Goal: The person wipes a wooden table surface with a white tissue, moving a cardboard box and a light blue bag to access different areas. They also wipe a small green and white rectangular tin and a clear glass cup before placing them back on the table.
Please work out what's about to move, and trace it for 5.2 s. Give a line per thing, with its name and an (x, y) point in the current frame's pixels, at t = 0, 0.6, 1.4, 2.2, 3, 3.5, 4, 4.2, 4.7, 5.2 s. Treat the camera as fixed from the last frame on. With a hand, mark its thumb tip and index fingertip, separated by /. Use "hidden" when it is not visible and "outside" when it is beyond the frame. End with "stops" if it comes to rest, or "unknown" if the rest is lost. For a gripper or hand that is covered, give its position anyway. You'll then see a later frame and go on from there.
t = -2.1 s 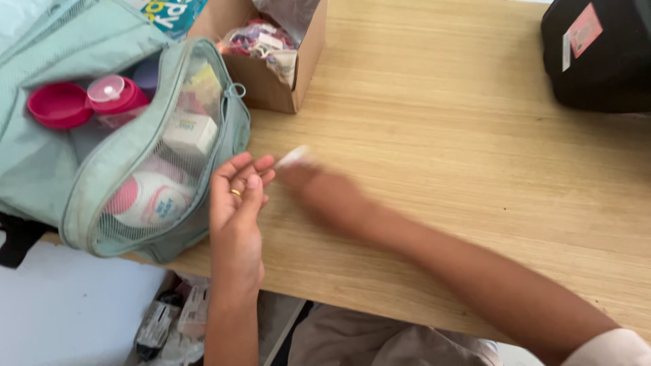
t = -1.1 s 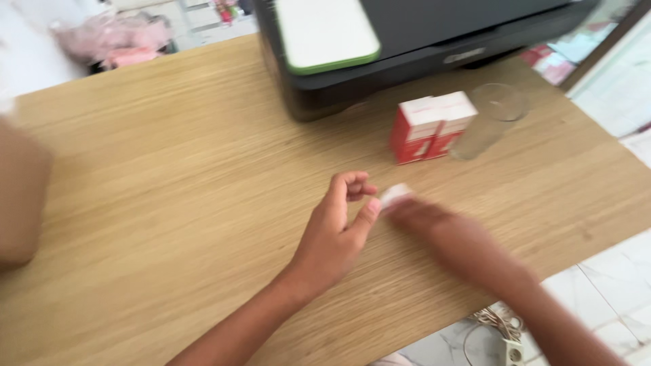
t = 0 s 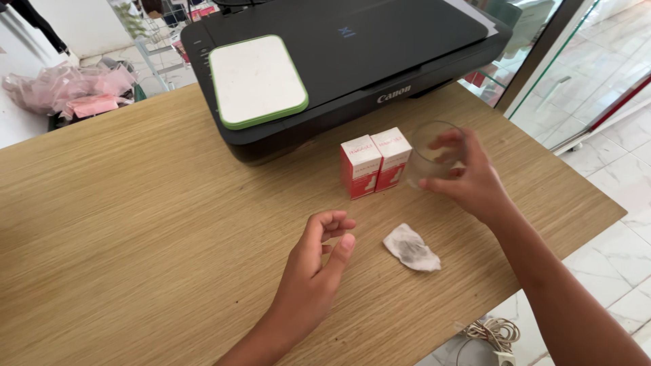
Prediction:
white tissue: (411, 248) (411, 248) (411, 248) (411, 248) (411, 248) (411, 248) (393, 239) (387, 237) (233, 294) (202, 298)
clear drinking glass: (434, 156) (328, 214) (109, 199) (196, 236) (278, 191) (278, 192) (271, 195) stops
left hand: (349, 237)/(347, 219) (286, 267)/(297, 245) (133, 295)/(142, 267) (262, 339)/(223, 280) (261, 240)/(249, 221) (273, 228)/(262, 214) (155, 262)/(181, 244) (107, 318)/(142, 285) outside/(136, 348) outside/(154, 336)
right hand: (422, 182)/(444, 133) (342, 213)/(361, 170) (164, 183)/(140, 203) (222, 258)/(231, 195) (275, 209)/(300, 163) (279, 217)/(301, 164) (380, 262)/(373, 229) (406, 245)/(397, 213) (267, 276)/(254, 262) (238, 294)/(239, 275)

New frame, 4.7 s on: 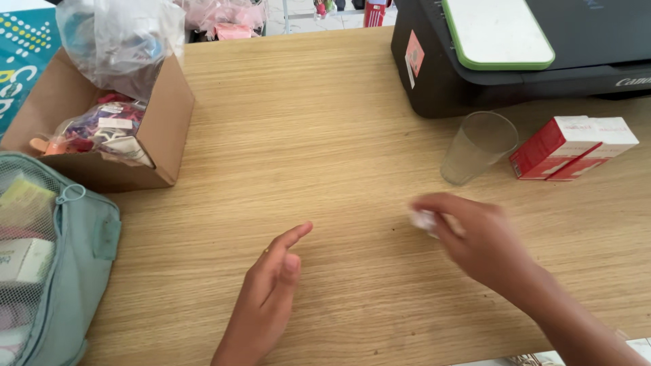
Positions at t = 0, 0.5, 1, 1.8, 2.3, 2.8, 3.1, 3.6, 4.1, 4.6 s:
white tissue: (424, 220) (383, 214) (358, 264) (387, 222) (412, 215) (375, 224) hidden hidden hidden (611, 251)
left hand: (296, 253)/(303, 234) (334, 262)/(332, 229) (310, 255)/(313, 224) (344, 245)/(341, 215) (362, 240)/(354, 213) (384, 231)/(371, 204) (415, 239)/(403, 212) (466, 243)/(448, 212) (561, 255)/(523, 221) (553, 222)/(520, 201)
right hand: (432, 222)/(420, 205) (393, 227)/(391, 213) (355, 344)/(365, 246) (325, 333)/(337, 249) (398, 253)/(396, 208) (368, 263)/(359, 239) (595, 248)/(571, 207) (421, 308)/(410, 282) outside (603, 307)/(591, 266)

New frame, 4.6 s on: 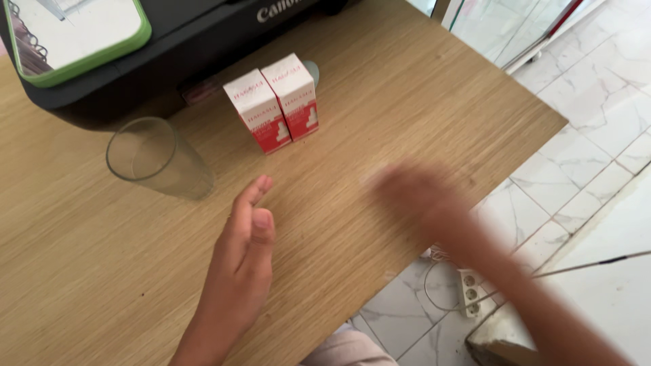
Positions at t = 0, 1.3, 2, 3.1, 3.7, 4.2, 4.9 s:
white tissue: (372, 181) hidden (351, 67) (390, 53) (349, 151) (324, 181) (285, 230)
left hand: (266, 209)/(267, 180) (370, 135)/(355, 116) (362, 114)/(343, 95) (351, 99)/(347, 83) (339, 151)/(320, 122) (357, 240)/(333, 155) (308, 265)/(292, 199)
right hand: (414, 216)/(386, 189) (499, 93)/(483, 71) (400, 96)/(370, 69) (413, 66)/(395, 30) (373, 143)/(351, 119) (346, 135)/(283, 169) (337, 90)/(310, 54)

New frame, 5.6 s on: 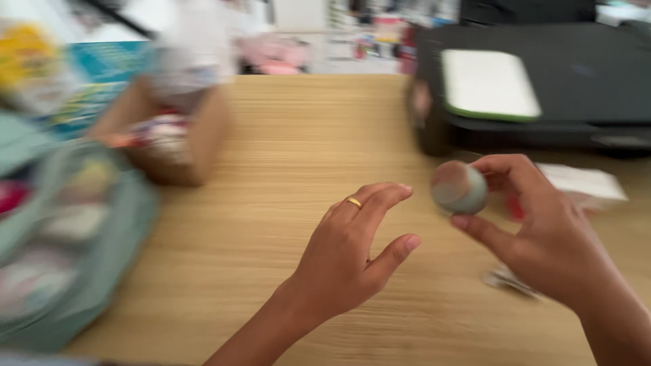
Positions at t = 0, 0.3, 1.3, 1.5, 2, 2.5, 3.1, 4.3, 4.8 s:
egg-shaped green makeup sponge: (459, 188) (264, 193) hidden hidden hidden hidden hidden hidden hidden
light blue toiletry bag: (66, 239) (66, 239) outside outside outside outside outside outside outside
clear bottle with pink flip cap: (10, 195) (10, 195) (10, 195) (10, 215) outside outside outside stops
left hand: (413, 242)/(405, 193) (184, 223)/(164, 180) outside (0, 238)/outside outside outside outside outside outside
right hand: (456, 220)/(479, 169) (267, 224)/(265, 169) (31, 240)/(61, 196) (30, 225)/(33, 180) (33, 219)/(16, 181) (36, 222)/(25, 178) (86, 150)/(87, 136) (34, 206)/(11, 191) (88, 157)/(104, 133)

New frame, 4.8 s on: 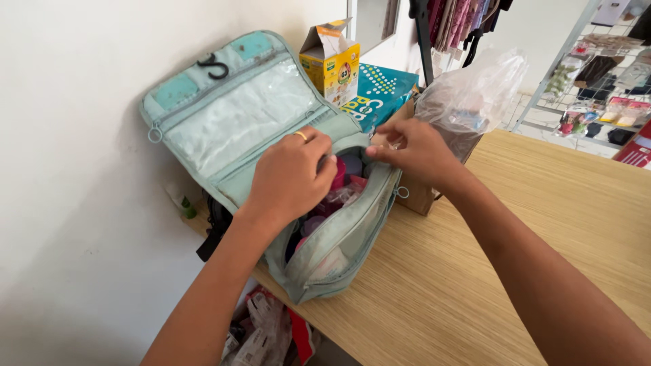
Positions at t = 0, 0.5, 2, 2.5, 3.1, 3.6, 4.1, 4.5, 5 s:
light blue toiletry bag: (290, 178) (289, 176) (286, 188) (281, 200) (286, 204) (284, 187) (281, 182) (286, 183) (380, 212)
left hand: (334, 155)/(323, 155) (383, 141)/(383, 127) (316, 197)/(311, 192) (277, 251)/(271, 250) (278, 234)/(271, 234) (265, 292)/(263, 290) (215, 169)/(195, 186) (216, 131)/(186, 120) (317, 269)/(347, 250)
right hand: (369, 153)/(379, 137) (382, 149)/(387, 137) (347, 186)/(333, 179) (333, 181)/(321, 180) (302, 228)/(286, 223) (299, 209)/(297, 209) (306, 202)/(299, 189) (348, 168)/(346, 156) (422, 146)/(409, 147)

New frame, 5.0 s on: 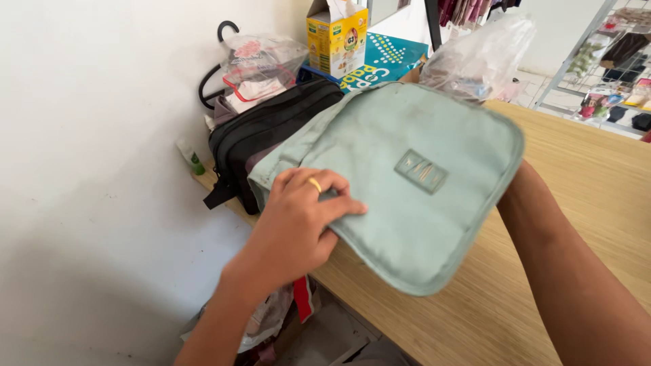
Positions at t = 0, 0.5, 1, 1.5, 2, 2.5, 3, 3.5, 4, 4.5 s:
light blue toiletry bag: (392, 173) (347, 174) (331, 176) (322, 171) (413, 166) stops
green-rimmed rectangular mirror: hidden hidden hidden hidden outside outside outside outside outside (638, 226)
left hand: (328, 226)/(358, 208) (314, 233)/(293, 212) (335, 249)/(307, 237) (326, 239)/(294, 227) (515, 198)/(508, 163) outside outside outside outside (590, 209)/(594, 204)
right hand: (437, 115)/(424, 118) (424, 167)/(411, 149) (395, 183)/(396, 166) (382, 176)/(397, 159) (532, 182)/(540, 182) outside outside outside outside (606, 254)/(636, 200)

